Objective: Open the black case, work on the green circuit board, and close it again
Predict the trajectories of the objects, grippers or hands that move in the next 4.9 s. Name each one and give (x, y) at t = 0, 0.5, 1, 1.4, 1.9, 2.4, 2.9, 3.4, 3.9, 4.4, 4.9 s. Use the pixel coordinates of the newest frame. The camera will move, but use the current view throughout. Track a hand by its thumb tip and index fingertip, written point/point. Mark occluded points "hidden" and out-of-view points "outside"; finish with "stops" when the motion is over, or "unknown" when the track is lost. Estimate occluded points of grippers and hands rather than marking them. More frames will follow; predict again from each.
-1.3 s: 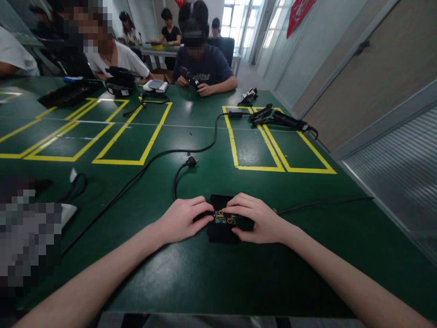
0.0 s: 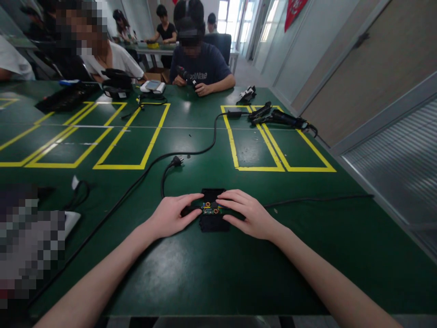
green circuit board with attached power cord: (212, 209) (212, 207) (214, 205) (214, 203) (214, 203) (214, 201) (214, 200) (214, 198) (211, 212) (214, 208) (217, 211)
black case bottom half: (214, 224) (214, 222) (214, 222) (213, 220) (213, 220) (213, 216) (214, 214) (212, 215) (212, 215) (214, 211) (216, 213)
left hand: (199, 209)/(203, 197) (201, 217)/(204, 197) (200, 213)/(202, 198) (199, 213)/(204, 194) (199, 212)/(204, 196) (205, 206)/(204, 195) (206, 204)/(208, 193) (195, 198)/(198, 198) (190, 204)/(191, 209) (196, 207)/(197, 210) (200, 210)/(206, 209)
right hand: (224, 216)/(213, 203) (233, 205)/(238, 207) (234, 203)/(240, 205) (234, 201)/(239, 203) (235, 204)/(239, 206) (234, 203)/(239, 206) (234, 201)/(238, 206) (234, 198)/(236, 201) (232, 210)/(235, 212) (233, 207)/(226, 204) (228, 210)/(225, 214)

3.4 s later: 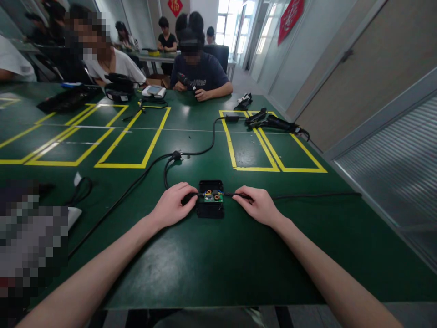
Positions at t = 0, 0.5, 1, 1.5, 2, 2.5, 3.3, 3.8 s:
green circuit board with attached power cord: (213, 196) (210, 209) (213, 206) (215, 208) stops
black case lid: (211, 185) (211, 185) (211, 185) (211, 185) (211, 185) (216, 194) stops
left hand: (195, 196)/(197, 196) (190, 201)/(191, 207) (196, 205)/(196, 208) (199, 207)/(205, 207) (201, 212)/(208, 201) (206, 217)/(211, 196) (204, 216)/(211, 188) (203, 217)/(211, 189)
right hand: (232, 196)/(234, 200) (230, 207)/(233, 210) (231, 205)/(224, 203) (226, 207)/(224, 212) (228, 209)/(222, 207) (228, 201)/(218, 197) (229, 200)/(221, 192) (228, 200)/(220, 192)

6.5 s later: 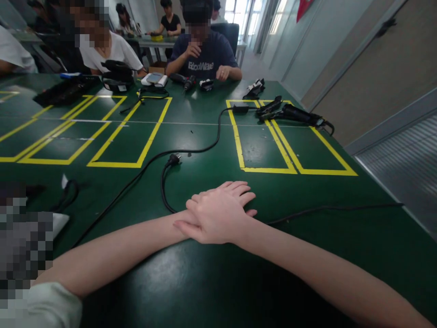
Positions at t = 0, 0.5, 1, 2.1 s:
black case bottom half: hidden hidden (223, 224) (211, 220)
right hand: (170, 228)/(190, 213) (170, 226)/(197, 210) (217, 184)/(204, 178) (206, 203)/(215, 213)

